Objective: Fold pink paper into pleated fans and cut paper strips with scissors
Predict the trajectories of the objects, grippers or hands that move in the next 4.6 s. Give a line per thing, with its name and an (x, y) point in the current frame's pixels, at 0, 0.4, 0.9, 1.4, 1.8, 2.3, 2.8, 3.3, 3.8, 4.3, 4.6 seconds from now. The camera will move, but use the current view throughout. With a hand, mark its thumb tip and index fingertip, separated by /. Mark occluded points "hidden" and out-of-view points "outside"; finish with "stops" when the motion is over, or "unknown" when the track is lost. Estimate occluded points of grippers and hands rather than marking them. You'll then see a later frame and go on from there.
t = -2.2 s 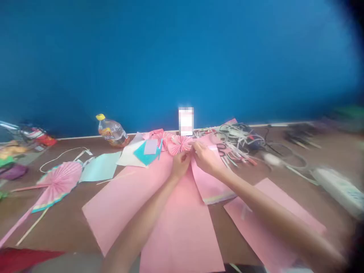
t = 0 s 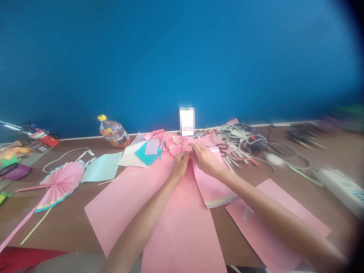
left hand: (190, 152)/(192, 158) (191, 152)/(193, 158) (191, 154)/(194, 158) (194, 158)/(196, 156) stops

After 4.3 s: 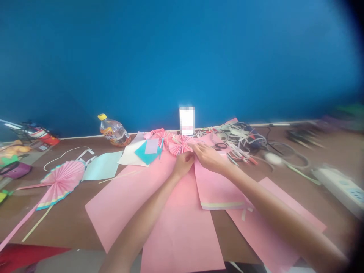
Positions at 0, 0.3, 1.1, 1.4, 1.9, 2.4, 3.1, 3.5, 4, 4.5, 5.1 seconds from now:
pink paper sheet with striped edge: (216, 183) (216, 183) (209, 179) (207, 174) (206, 172) (200, 168) (204, 174) (204, 178) (204, 179) (207, 184) (211, 182)
white tape backing strip: hidden hidden (198, 150) (201, 147) (206, 143) (232, 130) hidden hidden hidden hidden hidden
left hand: (194, 157)/(197, 156) (195, 157)/(198, 156) (190, 154)/(192, 155) (187, 153)/(186, 156) (185, 152)/(185, 156) (177, 150)/(178, 155) (185, 152)/(186, 156) (188, 154)/(187, 157) (188, 153)/(188, 157) (192, 154)/(192, 157) (192, 154)/(193, 157)
right hand: (199, 153)/(188, 146) (201, 154)/(188, 147) (206, 149)/(194, 145) (207, 145)/(201, 146) (216, 137)/(211, 141) (232, 128)/(226, 132) (254, 123)/(254, 112) (218, 138)/(215, 136) (202, 150)/(203, 152) (205, 156)/(209, 159) (212, 154)/(218, 157)

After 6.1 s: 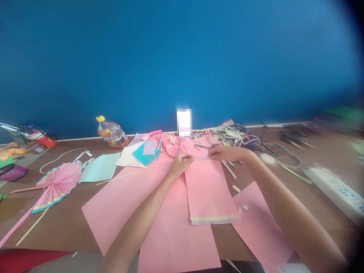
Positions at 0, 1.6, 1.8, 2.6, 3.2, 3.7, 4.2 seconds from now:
small pink pleated fan: (179, 146) (179, 146) (179, 146) (181, 150) (179, 150) (176, 144) (158, 140)
left hand: (195, 158)/(195, 159) (192, 158)/(196, 158) (189, 156)/(192, 156) (175, 151)/(180, 147) (171, 151)/(174, 150) (167, 146)/(170, 147) (148, 141)/(151, 141)

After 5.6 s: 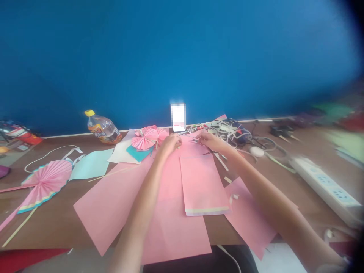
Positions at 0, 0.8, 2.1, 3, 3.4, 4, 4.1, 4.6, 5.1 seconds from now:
pale green paper strip: hidden hidden (182, 128) (182, 130) (181, 130) (182, 132) (184, 132) (187, 138) (191, 145)
left hand: (181, 144)/(182, 145) (178, 146)/(179, 147) (187, 124)/(184, 128) (182, 131)/(187, 129) (181, 126)/(185, 131) (185, 129)/(185, 134) (185, 130)/(186, 135) (188, 137)/(190, 140) (193, 140)/(192, 145)
right hand: (201, 142)/(196, 139) (197, 135)/(189, 136) (198, 144)/(194, 146) (194, 152)/(193, 155) (192, 154)/(192, 157) (198, 140)/(197, 143) (199, 139)/(199, 143) (196, 135)/(193, 142) (195, 135)/(194, 145)

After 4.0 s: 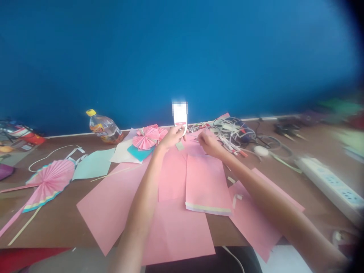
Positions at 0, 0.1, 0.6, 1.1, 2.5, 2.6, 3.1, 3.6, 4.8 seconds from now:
pale green paper strip: (185, 131) (186, 132) (189, 137) (194, 144) (194, 140) (194, 140) (198, 150) (201, 155) (204, 156)
left hand: (187, 128)/(188, 133) (187, 129)/(188, 134) (190, 137)/(193, 139) (196, 139)/(194, 144) (196, 140)/(193, 143) (195, 141)/(192, 143) (191, 150)/(185, 151) (192, 155)/(185, 155) (189, 156)/(184, 156)
right hand: (200, 139)/(199, 142) (201, 139)/(202, 143) (198, 135)/(195, 142) (197, 135)/(196, 144) (196, 142)/(197, 144) (196, 143)/(197, 145) (208, 152)/(214, 153) (218, 158)/(220, 157) (223, 161)/(225, 159)

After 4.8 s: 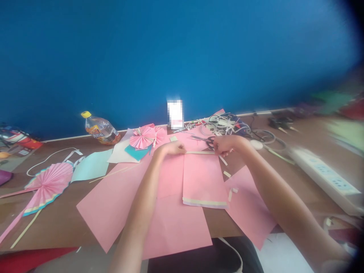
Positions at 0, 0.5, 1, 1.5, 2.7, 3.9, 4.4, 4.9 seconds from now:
pink paper sheet with striped edge: (203, 178) (203, 178) (203, 178) (203, 178) (199, 177) (195, 169) (190, 171) (192, 173)
pale green paper strip: (200, 152) (200, 153) (201, 154) (200, 154) (195, 150) (192, 143) (189, 139) hidden
left hand: (186, 153)/(181, 154) (186, 154)/(182, 155) (187, 154)/(182, 154) (186, 155)/(182, 155) (196, 152)/(194, 149) (185, 147)/(187, 142) (185, 144)/(186, 145) (195, 143)/(194, 147)
right hand: (219, 156)/(221, 154) (221, 156)/(222, 155) (221, 157)/(220, 156) (220, 158)/(219, 156) (204, 152)/(204, 150) (203, 143)/(198, 137) (197, 141)/(197, 142) (198, 143)/(197, 144)

